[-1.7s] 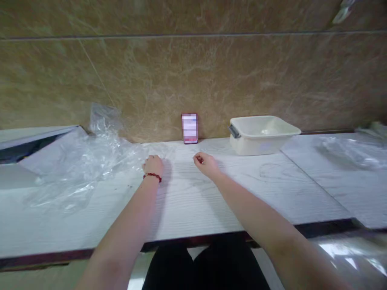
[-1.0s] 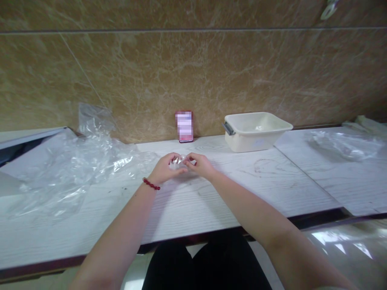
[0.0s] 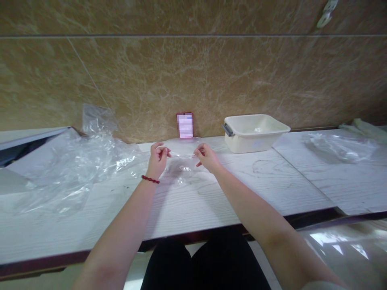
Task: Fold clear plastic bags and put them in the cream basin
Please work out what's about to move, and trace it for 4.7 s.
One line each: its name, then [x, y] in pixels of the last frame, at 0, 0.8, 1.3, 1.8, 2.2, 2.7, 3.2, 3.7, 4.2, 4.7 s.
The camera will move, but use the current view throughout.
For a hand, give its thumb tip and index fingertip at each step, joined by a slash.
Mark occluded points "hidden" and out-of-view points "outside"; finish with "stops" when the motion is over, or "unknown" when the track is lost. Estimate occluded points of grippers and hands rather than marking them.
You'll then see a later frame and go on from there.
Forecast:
clear plastic bag: [183, 161] [182, 139] [184, 125] [186, 125] [190, 159] [196, 173] [194, 170] [191, 173] [193, 173] [189, 172]
left hand: [168, 150]/[163, 145] [166, 124]/[163, 119] [167, 105]/[165, 102] [167, 119]/[165, 116] [177, 165]/[177, 164] [179, 184]/[181, 185] [192, 175]/[191, 166] [187, 174]/[181, 161] [195, 169]/[189, 161] [199, 190]/[193, 174]
right hand: [195, 151]/[197, 151] [194, 121]/[197, 120] [200, 115]/[202, 111] unknown

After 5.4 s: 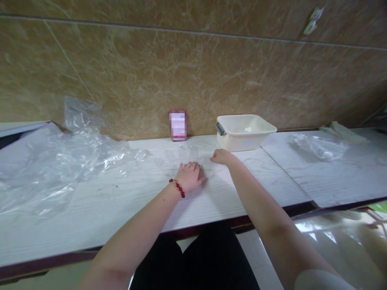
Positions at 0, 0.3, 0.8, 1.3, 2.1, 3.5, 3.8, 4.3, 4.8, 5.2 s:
left hand: [204, 178]/[201, 166] [205, 179]/[203, 167] [198, 168]/[198, 162] [194, 169]/[197, 162] [193, 167]/[195, 166] [169, 163]/[169, 159] [153, 163]/[151, 161] [160, 160]/[158, 162] [163, 153]/[156, 153] [166, 163]/[161, 154]
right hand: [211, 160]/[214, 160] [211, 159]/[210, 160] [206, 165]/[204, 154] [206, 170]/[204, 160] [201, 162]/[199, 162] [206, 177]/[199, 166] [206, 178]/[199, 165] [206, 178]/[199, 165] [207, 178]/[200, 165] [204, 172]/[200, 161]

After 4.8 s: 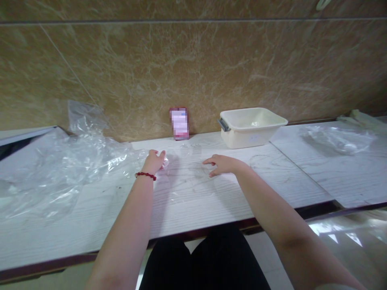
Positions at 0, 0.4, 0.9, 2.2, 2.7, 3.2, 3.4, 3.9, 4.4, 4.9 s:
left hand: [164, 152]/[158, 152] [168, 162]/[163, 153] [171, 161]/[169, 157] [172, 167]/[171, 162] [174, 167]/[172, 160] [175, 169]/[172, 161] [174, 172]/[171, 160] [172, 175]/[169, 155] [172, 187]/[175, 184] [178, 199]/[180, 195]
right hand: [211, 177]/[203, 163] [208, 170]/[203, 159] [186, 153]/[183, 152] [184, 161]/[183, 162] [184, 161]/[183, 162] [186, 160]/[185, 161] [190, 159]/[186, 158] [195, 155]/[189, 151] [206, 157]/[202, 157] [215, 194]/[208, 191]

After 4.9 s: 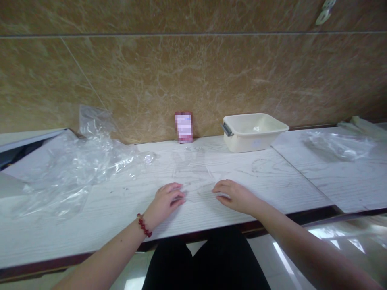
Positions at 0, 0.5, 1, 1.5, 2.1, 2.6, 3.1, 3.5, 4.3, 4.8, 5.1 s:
clear plastic bag: [193, 176] [193, 178] [191, 184] [188, 172] [189, 168] [191, 167] [190, 166] [194, 166] [197, 166] stops
left hand: [183, 201]/[184, 197] [179, 191]/[182, 190] [174, 205]/[180, 203] [176, 177]/[177, 177] [177, 160]/[175, 163] [180, 160]/[178, 161] [179, 158]/[178, 152] [187, 165]/[185, 158] [194, 172]/[194, 164] unknown
right hand: [219, 197]/[212, 193] [215, 198]/[208, 185] [214, 196]/[208, 197] [204, 171]/[204, 174] [202, 158]/[202, 160] [202, 159]/[202, 159] [205, 159]/[206, 159] [205, 158]/[206, 158] [209, 156]/[209, 154] [212, 156]/[213, 154] [208, 153]/[207, 149]

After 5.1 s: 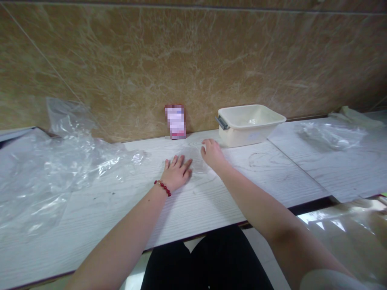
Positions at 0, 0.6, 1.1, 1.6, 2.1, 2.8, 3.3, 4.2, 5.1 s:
clear plastic bag: [192, 162] [188, 163] [186, 164] [193, 163] [193, 163] [191, 164] [185, 163] [183, 167] [183, 162]
left hand: [190, 170]/[191, 160] [190, 171]/[190, 160] [178, 161]/[169, 153] [196, 173]/[192, 158] [197, 174]/[192, 158] [190, 165]/[194, 158] [174, 157]/[182, 156] [171, 158]/[180, 156] [174, 160]/[178, 150]
right hand: [203, 148]/[202, 144] [191, 162]/[195, 153] unknown

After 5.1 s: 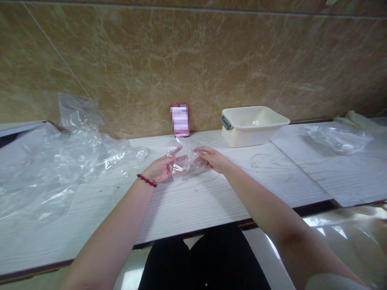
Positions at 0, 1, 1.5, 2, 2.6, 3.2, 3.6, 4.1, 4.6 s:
clear plastic bag: [186, 160] [189, 163] [187, 156] [187, 155] [190, 163] [186, 167] [182, 155] [187, 153] [195, 147]
left hand: [178, 158]/[182, 148] [180, 158]/[181, 157] [180, 160]/[179, 150] [181, 162]/[180, 151] [184, 169]/[184, 159] [184, 174]/[184, 161] [179, 159]/[173, 146] [186, 161]/[180, 146] [181, 155]/[175, 142]
right hand: [198, 154]/[194, 151] [202, 157]/[201, 154] [195, 158]/[196, 152] [196, 157]/[195, 145] [202, 149]/[201, 144] [187, 167]/[187, 157] [198, 151]/[199, 146] [193, 153]/[194, 155] [201, 145]/[202, 146]

